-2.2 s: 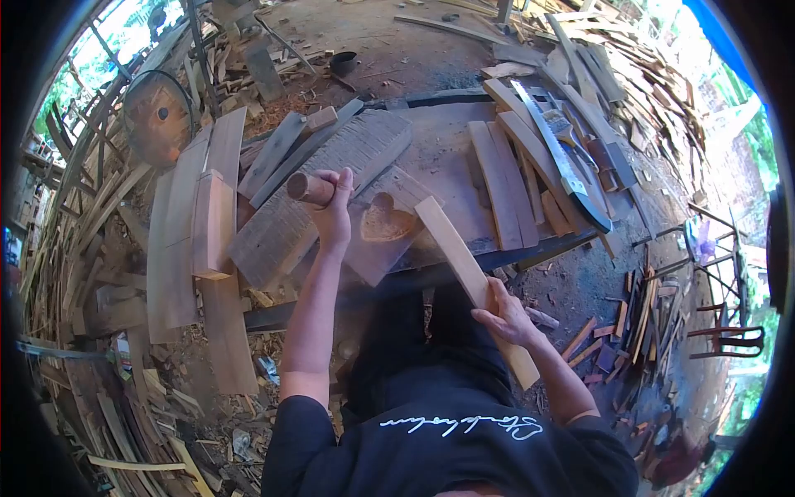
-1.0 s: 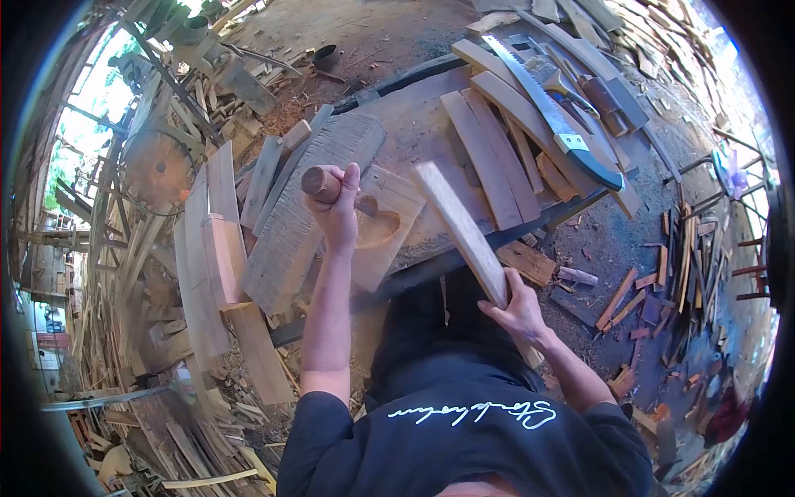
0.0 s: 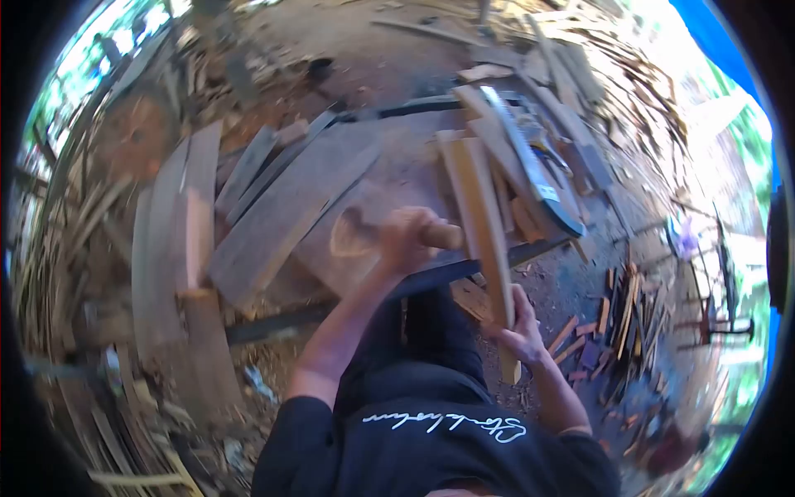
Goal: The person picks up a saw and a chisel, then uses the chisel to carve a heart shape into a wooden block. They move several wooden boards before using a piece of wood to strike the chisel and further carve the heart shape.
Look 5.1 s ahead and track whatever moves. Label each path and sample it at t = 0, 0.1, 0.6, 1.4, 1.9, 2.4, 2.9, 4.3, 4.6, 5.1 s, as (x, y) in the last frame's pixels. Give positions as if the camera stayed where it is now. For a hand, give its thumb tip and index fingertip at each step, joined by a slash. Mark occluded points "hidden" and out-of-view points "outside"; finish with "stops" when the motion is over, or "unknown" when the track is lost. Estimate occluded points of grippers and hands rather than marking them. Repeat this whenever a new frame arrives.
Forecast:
chisel with round wooden handle: (415, 232) (417, 243) (417, 252) (411, 262) (412, 264) (410, 265) (414, 263) (401, 265) (404, 268) (408, 271)
long light wooden stick: (492, 248) (502, 259) (547, 262) (484, 290) (551, 282) (542, 279) (491, 303) (473, 309) (496, 338) (497, 303)
left hand: (434, 234)/(433, 225) (440, 246)/(440, 236) (443, 265)/(447, 252) (450, 268)/(434, 267) (449, 272)/(435, 269) (444, 270)/(431, 268) (441, 264)/(432, 261) (438, 264)/(421, 264) (437, 266)/(424, 266) (437, 277)/(431, 276)
right hand: (479, 335)/(487, 297) (484, 333)/(493, 302) (508, 331)/(521, 303) (482, 344)/(496, 315) (494, 348)/(513, 321) (508, 340)/(521, 313) (477, 357)/(489, 333) (474, 354)/(487, 332) (472, 347)/(485, 330) (482, 345)/(494, 327)

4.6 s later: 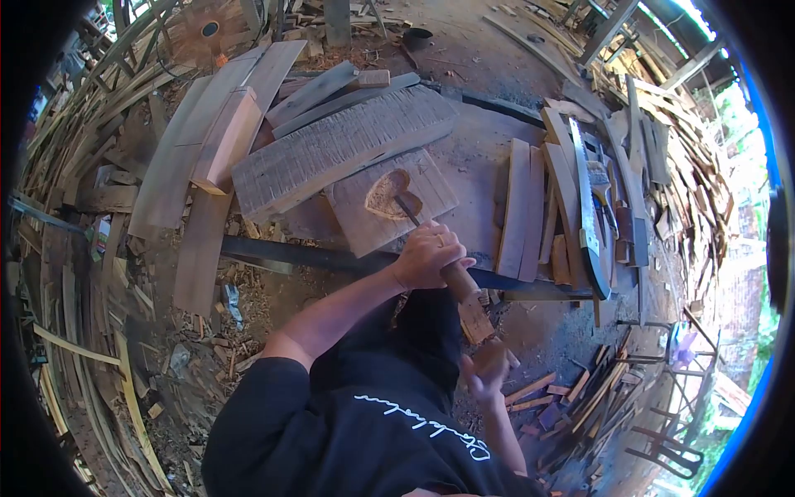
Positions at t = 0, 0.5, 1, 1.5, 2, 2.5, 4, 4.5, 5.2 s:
long light wooden stick: (489, 360) (507, 327) (522, 358) (491, 325) (537, 337) (539, 348) (545, 346) (490, 328) (540, 351)
left hand: (469, 264)/(457, 258) (461, 275)/(457, 271) (456, 274)/(461, 265) (441, 268)/(447, 259) (452, 273)/(462, 265) (440, 268)/(448, 262) (444, 280)/(458, 272) (435, 277)/(447, 268) (441, 285)/(454, 279)
right hand: (463, 359)/(483, 348) (475, 361)/(493, 348) (473, 364)/(492, 351) (471, 360)/(487, 345) (485, 367)/(505, 353) (481, 369)/(498, 357) (489, 369)/(507, 359) (463, 367)/(482, 353) (484, 380)/(507, 363)

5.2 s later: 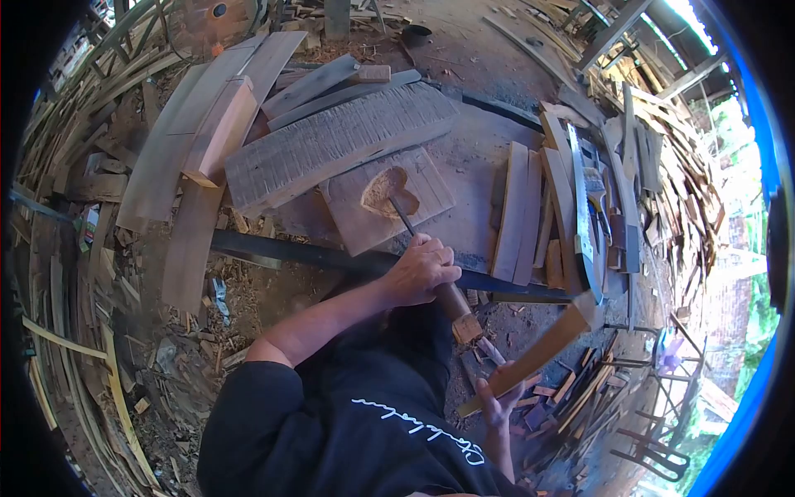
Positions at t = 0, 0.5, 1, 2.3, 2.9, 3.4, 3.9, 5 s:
chisel with round wooden handle: (430, 260) (425, 252) (430, 257) (431, 256) (422, 251) (428, 248) stops
long light wooden stick: (534, 355) (530, 379) (498, 342) (514, 376) (505, 341) (484, 327) (522, 352) (485, 315)
left hand: (437, 287)/(451, 282) (435, 278)/(446, 272) (441, 281)/(454, 274) (442, 280)/(454, 271) (431, 274)/(445, 267) (438, 269)/(451, 262) (444, 260)/(449, 254) (437, 257)/(447, 251)
right hand: (478, 383)/(501, 366) (470, 386)/(488, 370) (466, 374)/(485, 356) (465, 393)/(484, 375) (470, 373)/(490, 354) (465, 368)/(486, 351) (473, 381)/(489, 362) (468, 355)/(488, 335)

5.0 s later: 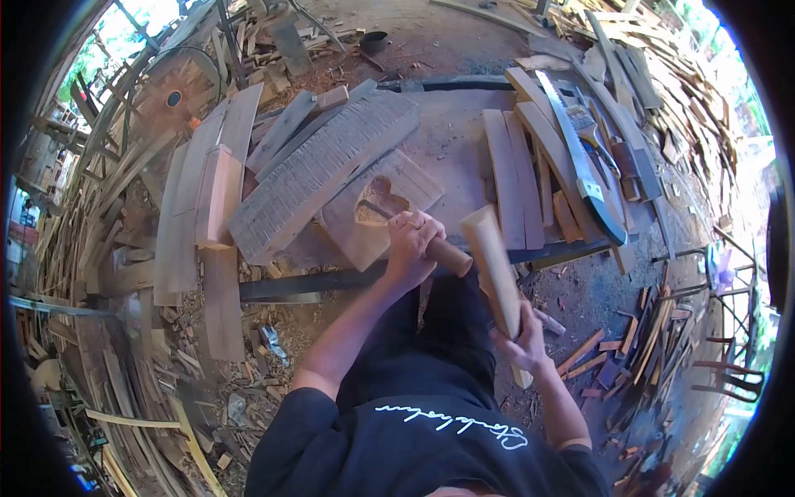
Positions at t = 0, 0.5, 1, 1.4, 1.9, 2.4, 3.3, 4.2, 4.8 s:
long light wooden stick: (501, 291) (508, 281) (548, 291) (498, 277) (555, 285) (557, 298) (549, 305) (545, 291) (496, 281)
left hand: (435, 248)/(440, 239) (440, 245)/(445, 236) (445, 237)/(446, 229) (438, 244)/(444, 237) (449, 227)/(444, 224) (440, 230)/(442, 220) (441, 225)/(434, 218) (445, 234)/(444, 221) (448, 236)/(449, 225)
right hand: (493, 334)/(510, 309) (497, 332)/(516, 306) (505, 338)/(526, 309) (488, 329)/(510, 305) (511, 333)/(526, 302) (496, 339)/(519, 310) (491, 337)/(513, 307) (496, 334)/(519, 304) (486, 320)/(504, 297)

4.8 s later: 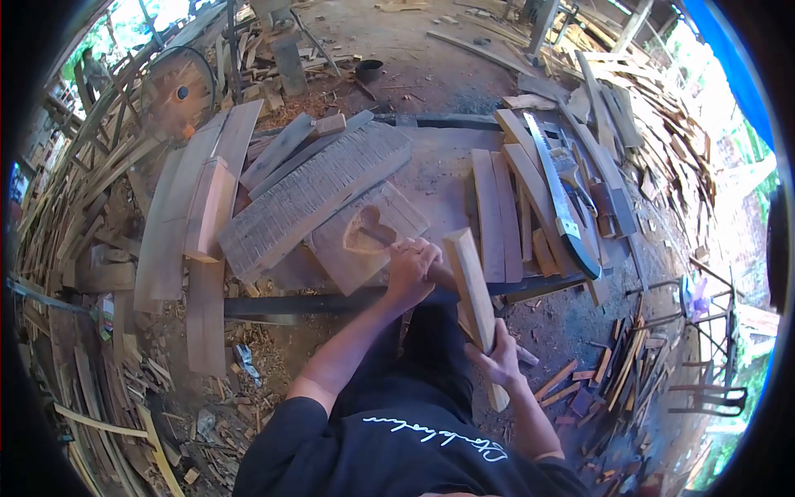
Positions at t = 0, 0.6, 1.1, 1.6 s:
chisel with round wooden handle: (416, 261) (403, 267) (400, 270) (412, 251)
long light wooden stick: (477, 311) (547, 332) (497, 293) (569, 324)
left hand: (433, 267)/(436, 257) (414, 279)/(422, 266) (414, 279)/(418, 269) (433, 259)/(434, 251)
right hand: (467, 346)/(484, 326) (491, 359)/(510, 329) (473, 368)/(472, 329) (488, 343)/(511, 325)

